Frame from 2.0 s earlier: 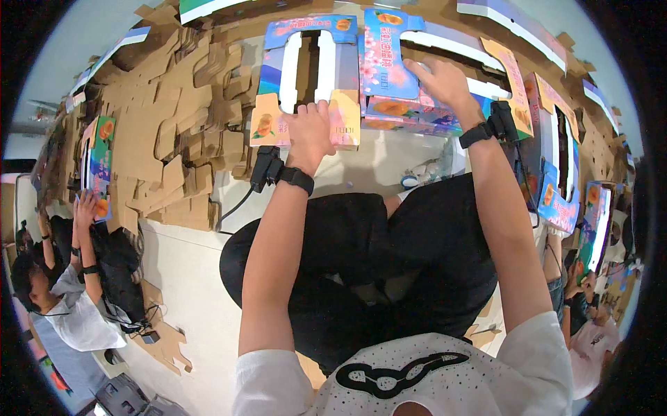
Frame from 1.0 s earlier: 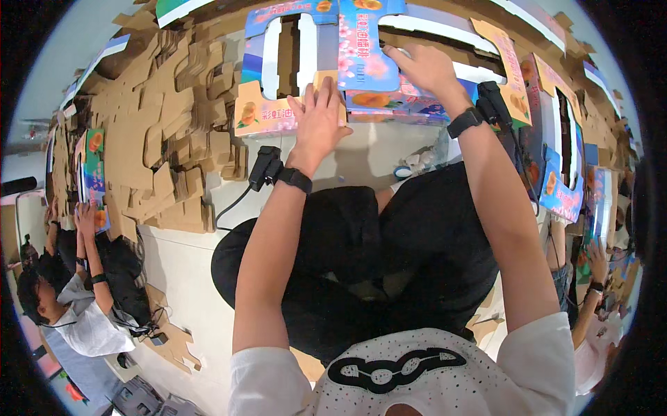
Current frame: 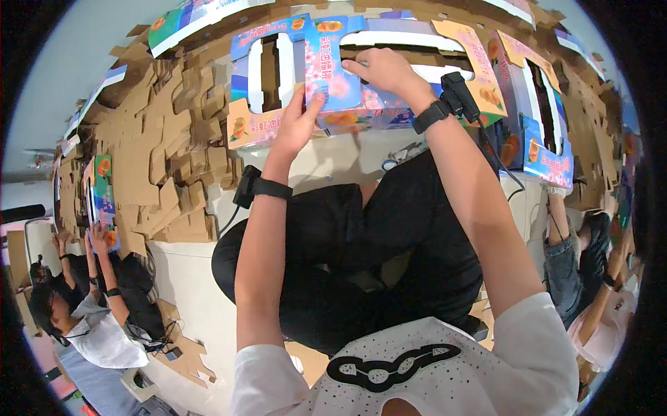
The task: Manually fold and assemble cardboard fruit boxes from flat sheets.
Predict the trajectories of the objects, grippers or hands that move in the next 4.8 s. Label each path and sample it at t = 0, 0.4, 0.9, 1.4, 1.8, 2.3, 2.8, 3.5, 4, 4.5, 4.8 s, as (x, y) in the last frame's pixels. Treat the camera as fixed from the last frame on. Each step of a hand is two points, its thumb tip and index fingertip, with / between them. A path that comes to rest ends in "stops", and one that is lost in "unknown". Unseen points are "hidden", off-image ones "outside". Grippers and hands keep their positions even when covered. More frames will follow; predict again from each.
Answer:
colorful peach-print cardboard box: (401, 67) (395, 65) (391, 63) (393, 60) (394, 64) (391, 68) (343, 67) (336, 69) (293, 65) (270, 76) (261, 81)
left hand: (322, 94)/(314, 88) (321, 90)/(313, 85) (313, 89)/(318, 91) (313, 78)/(320, 79) (319, 83)/(317, 88) (301, 80)/(303, 88) (354, 100)/(356, 106) (381, 117)/(378, 121) (225, 97)/(239, 94) (218, 108)/(226, 110) (201, 111)/(207, 105)
right hand: (343, 65)/(361, 71) (339, 60)/(351, 68) (331, 69)/(344, 62) (322, 63)/(343, 48) (342, 65)/(360, 54) (364, 77)/(374, 65) (321, 58)/(327, 44) (401, 42)/(416, 32) (346, 91)/(353, 84) (310, 94)/(315, 82) (317, 76)/(320, 53)

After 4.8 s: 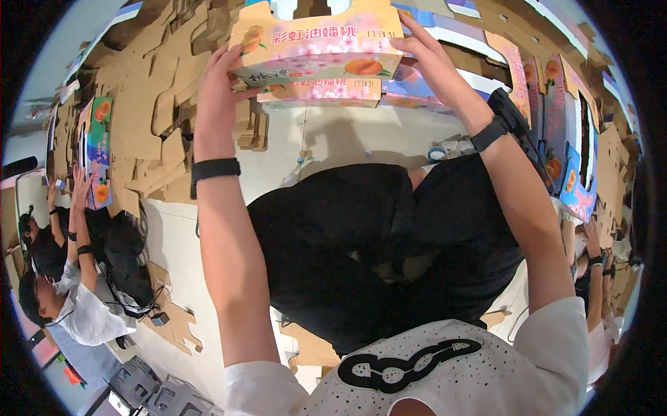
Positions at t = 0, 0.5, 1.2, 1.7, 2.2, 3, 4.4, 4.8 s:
colorful peach-print cardboard box: (316, 29) (312, 45) (316, 22) stops
colorful peach-print cardboard box: (95, 152) (95, 152) (95, 152) (95, 152) (95, 152) (95, 152) (202, 230) (180, 93)
left hand: (236, 50)/(241, 45) (249, 60)/(249, 63) (330, 100)/(320, 69) (275, 91)/(263, 51) (285, 72)/(284, 50) (322, 84)/(311, 29) (233, 271)/(197, 264) (212, 114)/(135, 88)
right hand: (394, 40)/(393, 16) (372, 66)/(380, 57) (562, 90)/(558, 66) (567, 155)/(562, 114) (479, 72)/(475, 38) (452, 108)/(443, 62) (446, 107)/(440, 61) (399, 116)/(386, 57)

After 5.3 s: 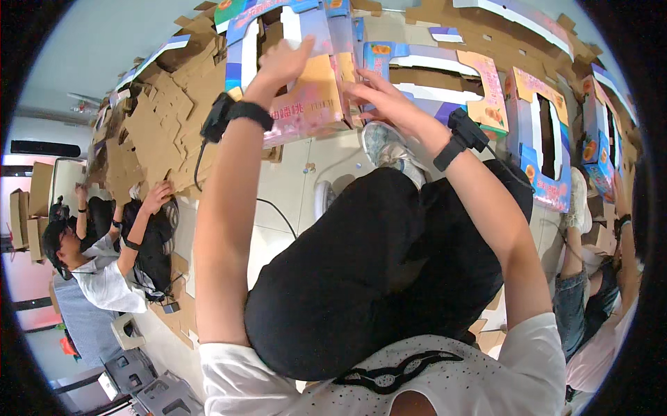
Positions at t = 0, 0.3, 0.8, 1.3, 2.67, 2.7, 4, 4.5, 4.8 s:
colorful peach-print cardboard box: (283, 64) (259, 78) (273, 69) (275, 62) (300, 44) (300, 45) (305, 42) (285, 45) (281, 45)
left hand: (313, 38)/(288, 47) (209, 103)/(192, 110) (223, 109)/(231, 113) (217, 94)/(221, 89) (238, 83)/(251, 80) (241, 83)/(253, 79) (273, 84)/(261, 77) (312, 112)/(295, 76) (287, 87)/(262, 80)
right hand: (349, 82)/(356, 73) (328, 93)/(326, 85) (329, 97)/(328, 95) (330, 111)/(333, 87) (340, 37)/(336, 49) (341, 37)/(336, 47) outside (308, 71)/(338, 33) (328, 75)/(338, 54)

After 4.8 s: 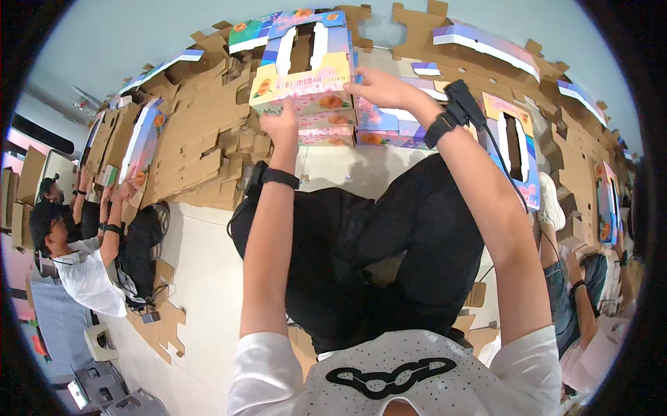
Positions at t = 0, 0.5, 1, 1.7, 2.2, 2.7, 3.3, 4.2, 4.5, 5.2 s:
colorful peach-print cardboard box: (304, 62) (310, 67) (352, 62) (436, 84) (422, 85) (425, 85) (432, 82) (435, 95) (445, 93) (459, 83)
left hand: (300, 100)/(277, 93) (304, 90)/(312, 107) (306, 80)/(314, 85) (347, 115)/(343, 114) (345, 123)/(342, 115) (356, 133)/(352, 124) (340, 101)/(362, 112) (354, 106)/(369, 118) (375, 118)/(380, 128) (382, 117)/(379, 115)
right hand: (340, 89)/(347, 77) (358, 74)/(358, 92) (413, 52)/(403, 59) (446, 91)/(446, 100) (455, 87)/(479, 87) (414, 117)/(409, 80) (439, 119)/(435, 76) (454, 97)/(446, 88) (392, 82)/(422, 82) (469, 105)/(465, 74)

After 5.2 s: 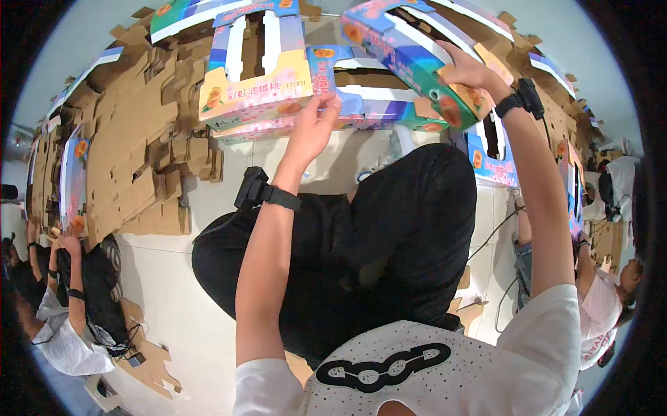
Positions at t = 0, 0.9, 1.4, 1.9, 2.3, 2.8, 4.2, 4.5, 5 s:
colorful peach-print cardboard box: (427, 54) (399, 73) (394, 75) (392, 73) (382, 73) (383, 75) (430, 60) (474, 92) (492, 117)
left hand: (339, 102)/(333, 98) (365, 97)/(361, 72) (371, 98)/(358, 61) (366, 112)/(372, 70) (361, 111)/(367, 67) (361, 116)/(371, 72) (314, 151)/(301, 106) (317, 159)/(308, 116) (321, 162)/(313, 125)
right hand: (441, 79)/(432, 42) (441, 112)/(416, 76) (412, 119)/(408, 74) (406, 115)/(406, 71) (402, 109)/(401, 68) (404, 114)/(400, 73) (441, 104)/(448, 60) (473, 105)/(489, 84) (470, 121)/(494, 115)

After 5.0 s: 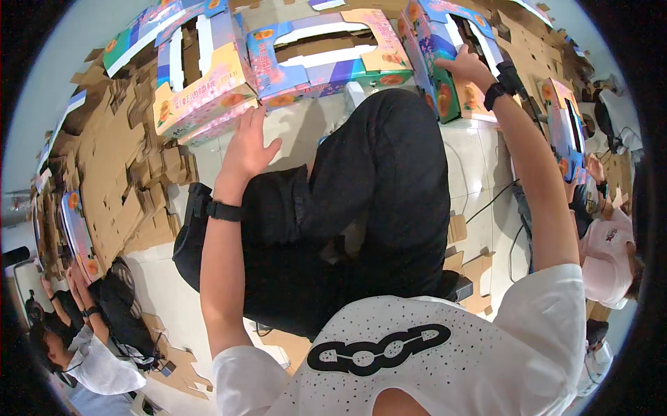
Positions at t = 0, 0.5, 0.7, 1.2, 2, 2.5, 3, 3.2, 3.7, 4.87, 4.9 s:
colorful peach-print cardboard box: (459, 54) (455, 53) (452, 41) (385, 27) (340, 33) (329, 37) (329, 25) (342, 23) (333, 34) (467, 51) (466, 52)
left hand: (277, 139)/(261, 106) (279, 139)/(265, 110) (279, 141)/(266, 112) (280, 141)/(269, 113) (284, 132)/(264, 100) (279, 110)/(247, 98) (267, 96)/(260, 97) (273, 100)/(266, 100) (276, 104)/(268, 103) (282, 121)/(272, 115) (282, 121)/(272, 116)
right hand: (434, 63)/(462, 52) (445, 60)/(471, 49) (457, 56)/(470, 26) (429, 49)/(405, 12) (382, 53)/(352, 18) (327, 69)/(309, 24) (386, 42)/(340, 9) (397, 40)/(358, 7) (315, 84)/(308, 52) (489, 102)/(473, 61) (489, 105)/(473, 64)

